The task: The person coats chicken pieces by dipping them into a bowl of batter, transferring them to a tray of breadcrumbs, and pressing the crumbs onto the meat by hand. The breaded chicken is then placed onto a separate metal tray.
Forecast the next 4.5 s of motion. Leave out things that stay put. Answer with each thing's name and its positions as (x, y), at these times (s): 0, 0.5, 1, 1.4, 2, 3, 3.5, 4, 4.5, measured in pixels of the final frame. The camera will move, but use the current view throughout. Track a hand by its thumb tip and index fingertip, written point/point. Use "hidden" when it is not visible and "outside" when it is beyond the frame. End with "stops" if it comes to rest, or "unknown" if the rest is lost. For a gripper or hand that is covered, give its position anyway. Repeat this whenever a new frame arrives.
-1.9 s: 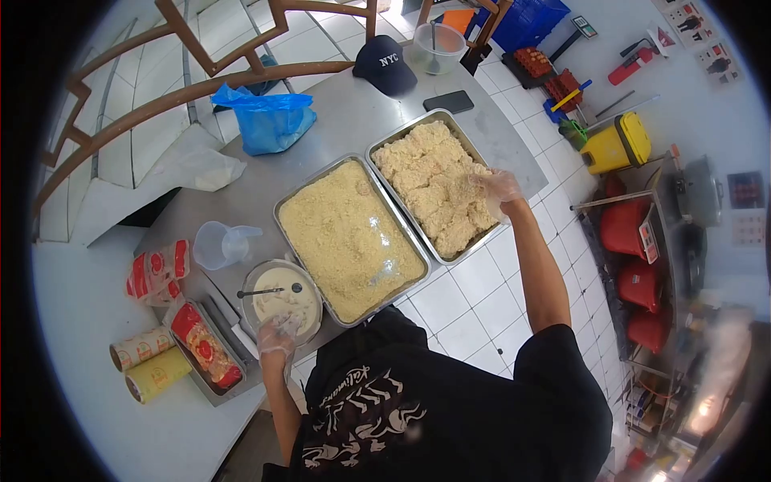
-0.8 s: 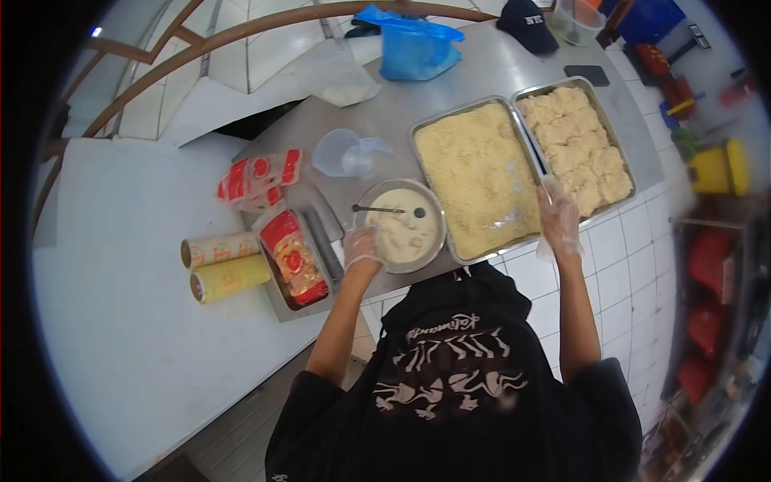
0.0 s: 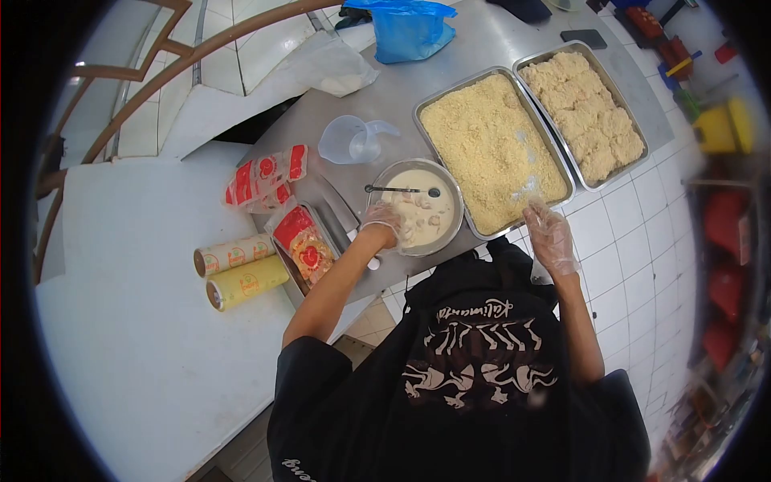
coated chicken piece: (401, 225) (391, 223) (387, 227) (383, 224) (384, 219) (428, 180) (492, 167) (490, 159) (490, 159)
left hand: (391, 230)/(392, 225) (383, 232)/(389, 218) (391, 237)/(387, 229) (378, 234)/(384, 218) (384, 229)/(387, 214) (436, 185)/(423, 160) (476, 144)/(473, 134) (424, 200)/(416, 173) (406, 229)/(393, 212)
right hand: (529, 207)/(533, 197) (535, 205)/(537, 197) (527, 201)/(529, 193) (528, 199)/(531, 191) (520, 194)/(522, 187) (541, 175)/(545, 169) (530, 185)/(536, 179) (485, 200)/(495, 196) (503, 186)/(493, 183)

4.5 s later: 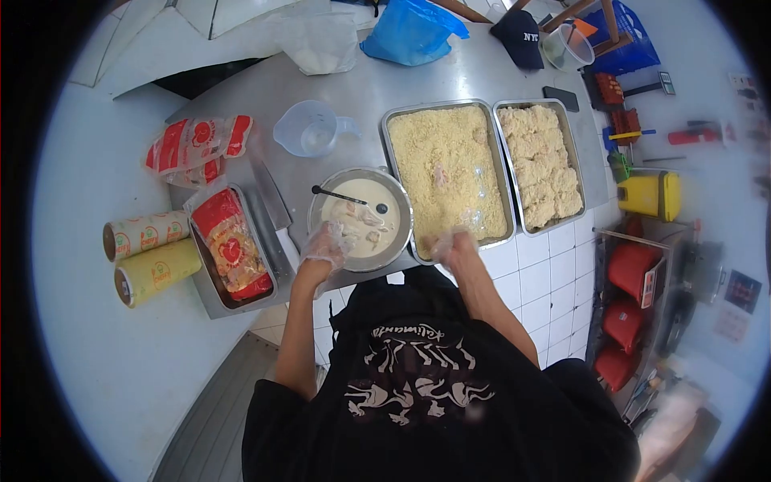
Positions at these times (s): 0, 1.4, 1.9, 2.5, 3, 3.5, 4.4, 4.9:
coated chicken piece: (442, 180) (450, 157) (446, 147) (460, 155) (436, 164) (450, 187) (591, 147) (554, 166)
left hand: (349, 241)/(335, 220) (360, 241)/(345, 222) (355, 238)/(340, 214) (361, 245)/(338, 223) (364, 250)/(344, 232) (358, 250)/(335, 232) (361, 241)/(344, 222) (365, 252)/(336, 229)
right hand: (446, 213)/(436, 207) (423, 144)/(445, 124) (423, 132)/(445, 118) (450, 147)/(452, 138) (446, 166)/(440, 160) (457, 185)/(459, 179) (607, 145)/(605, 141) (564, 156)/(564, 157)

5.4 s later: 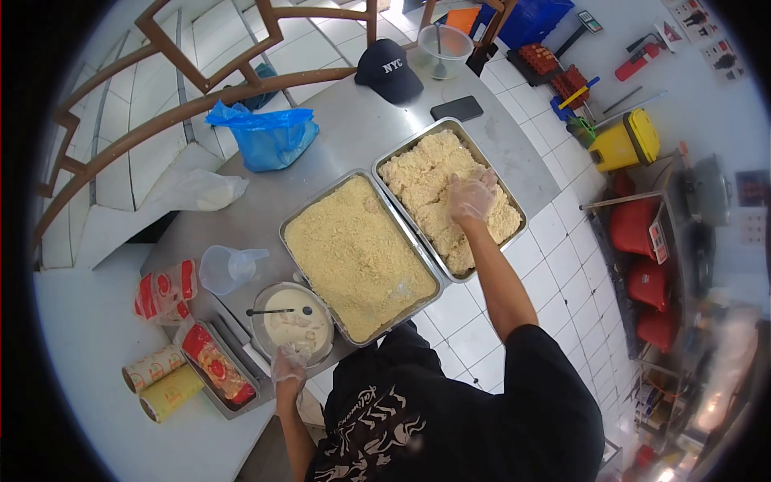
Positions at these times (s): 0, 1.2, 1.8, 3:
battered chicken piece: hidden (288, 321) (288, 335) (281, 336)
left hand: (303, 353)/(288, 343) (289, 318)/(281, 302) (281, 340)/(277, 324) (278, 335)/(280, 338)
right hand: (455, 173)/(482, 161) (375, 322)/(399, 291) (377, 321)/(400, 293) (364, 314)/(381, 289)

